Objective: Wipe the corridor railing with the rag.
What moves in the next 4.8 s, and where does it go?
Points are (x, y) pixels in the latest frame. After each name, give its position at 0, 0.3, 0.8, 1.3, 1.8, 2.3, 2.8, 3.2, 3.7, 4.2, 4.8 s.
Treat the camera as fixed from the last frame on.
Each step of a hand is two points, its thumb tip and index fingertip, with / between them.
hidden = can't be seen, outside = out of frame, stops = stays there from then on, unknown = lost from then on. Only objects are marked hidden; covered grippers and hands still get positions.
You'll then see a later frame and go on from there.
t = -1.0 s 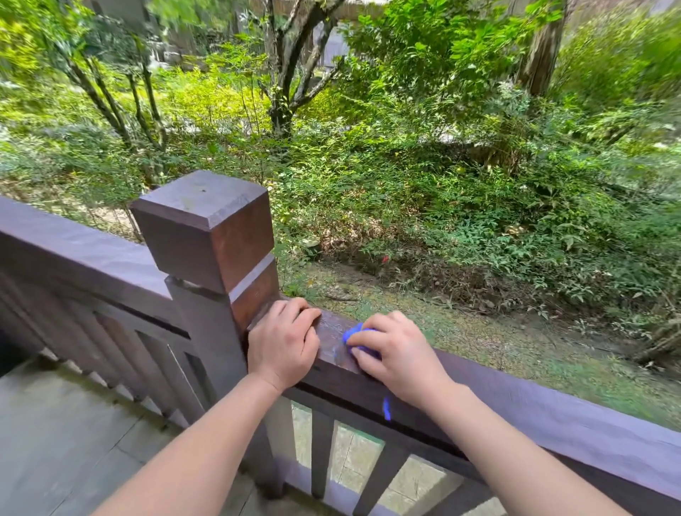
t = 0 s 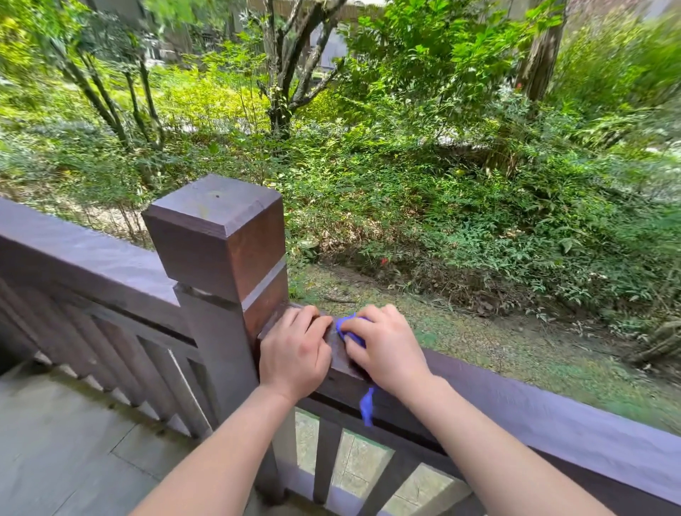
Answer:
blue rag: (352, 333) (359, 353) (343, 348) (462, 373) (352, 342) (463, 376) (610, 442) outside outside hidden hidden
left hand: (319, 338)/(325, 323) (317, 341)/(323, 325) (318, 343)/(321, 330) (317, 342)/(321, 330) (310, 345)/(312, 335) (334, 338)/(328, 332) (486, 382)/(476, 352) outside outside outside unknown
right hand: (348, 334)/(344, 328) (357, 368)/(350, 360) (333, 351)/(329, 340) (456, 364)/(461, 364) (348, 355)/(347, 349) (451, 351)/(459, 348) (595, 396)/(594, 386) outside outside unknown

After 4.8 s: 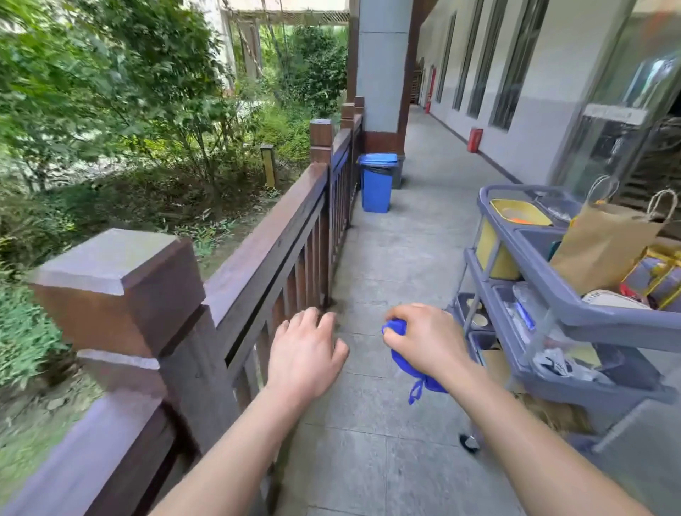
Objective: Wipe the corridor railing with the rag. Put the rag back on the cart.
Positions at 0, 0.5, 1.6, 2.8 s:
blue rag: (404, 352) (420, 267) (493, 210) (523, 219)
left hand: (337, 337)/(330, 324) (374, 253)/(367, 249) (466, 194)/(466, 198) (510, 215)/(515, 223)
right hand: (388, 330)/(386, 319) (410, 252)/(409, 249) (493, 202)/(497, 201) (518, 217)/(533, 219)

